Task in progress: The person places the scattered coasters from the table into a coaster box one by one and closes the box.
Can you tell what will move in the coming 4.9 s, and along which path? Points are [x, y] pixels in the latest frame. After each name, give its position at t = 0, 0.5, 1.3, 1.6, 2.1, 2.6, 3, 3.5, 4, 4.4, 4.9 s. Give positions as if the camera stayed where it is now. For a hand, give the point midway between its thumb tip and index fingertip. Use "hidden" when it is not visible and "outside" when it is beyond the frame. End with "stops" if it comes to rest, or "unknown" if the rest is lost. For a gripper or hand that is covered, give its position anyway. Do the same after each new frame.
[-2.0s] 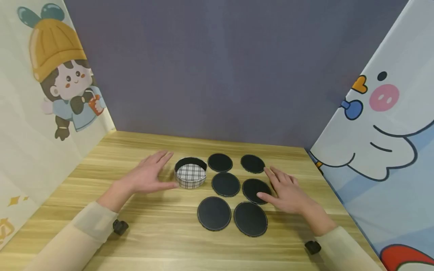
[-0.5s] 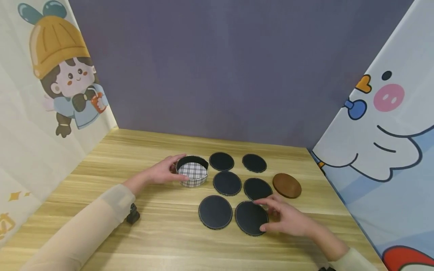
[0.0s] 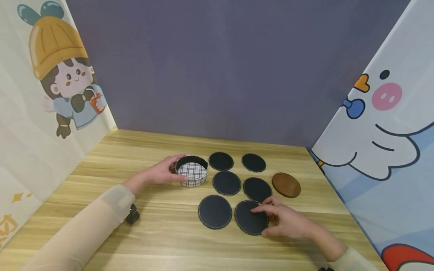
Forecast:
round black coaster: [252, 218] [251, 222] [250, 224] [251, 224] [251, 224] [252, 224] [253, 218] [251, 206] [247, 193] [243, 185] [234, 177]
right hand: [259, 225] [260, 229] [253, 231] [252, 233] [252, 231] [253, 231] [254, 224] [251, 210] [247, 199] [242, 189] [233, 180]

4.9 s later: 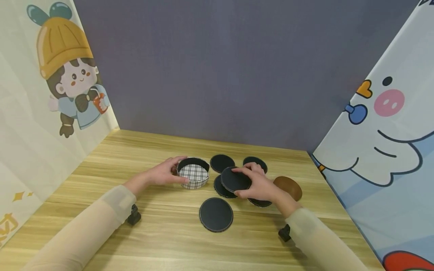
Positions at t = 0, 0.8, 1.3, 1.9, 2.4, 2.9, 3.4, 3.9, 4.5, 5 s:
round black coaster: [236, 180] [215, 170] [203, 168] [195, 169] [192, 169] [193, 169] [192, 170] [193, 174] stops
right hand: [235, 182] [214, 172] [202, 170] [194, 172] [192, 172] [192, 173] [192, 172] [207, 172] [231, 190] [237, 207]

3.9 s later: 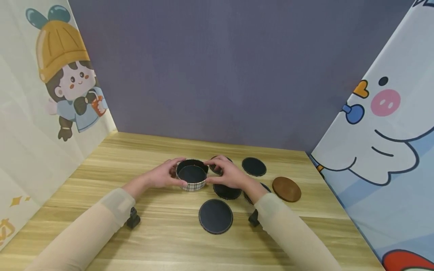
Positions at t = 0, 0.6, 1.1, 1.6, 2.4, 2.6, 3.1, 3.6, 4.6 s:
round black coaster: [216, 217] [216, 217] [216, 217] [216, 216] [209, 221] [209, 222] [209, 222] [208, 222] [213, 219]
right hand: [206, 173] [231, 190] [237, 208] [233, 219] [222, 224] [217, 225] [209, 225] [207, 227] [211, 223]

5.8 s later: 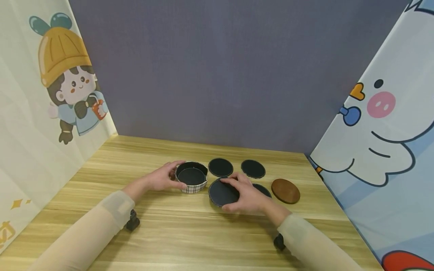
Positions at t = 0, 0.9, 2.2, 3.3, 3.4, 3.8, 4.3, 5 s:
round black coaster: [224, 193] [221, 178] [194, 173] [191, 173] [191, 173] [191, 173] [192, 176] [192, 177]
right hand: [222, 195] [220, 179] [193, 172] [191, 173] [191, 173] [191, 174] [192, 175] [215, 181]

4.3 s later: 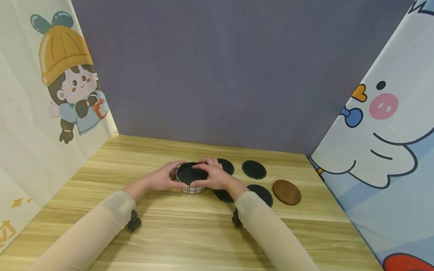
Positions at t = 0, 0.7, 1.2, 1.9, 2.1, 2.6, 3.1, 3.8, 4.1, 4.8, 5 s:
right hand: [193, 175] [216, 182] [236, 189] [233, 195] [232, 195] [230, 199] [226, 208] [225, 200] [222, 198] stops

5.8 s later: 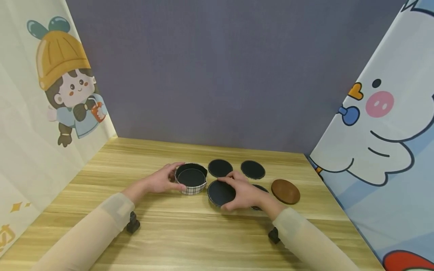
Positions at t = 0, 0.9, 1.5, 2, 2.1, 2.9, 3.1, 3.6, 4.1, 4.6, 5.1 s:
round black coaster: [222, 193] [223, 186] [219, 178] [208, 174] [206, 174] [193, 174] stops
right hand: [221, 194] [222, 187] [217, 178] [208, 174] [205, 174] [192, 174] stops

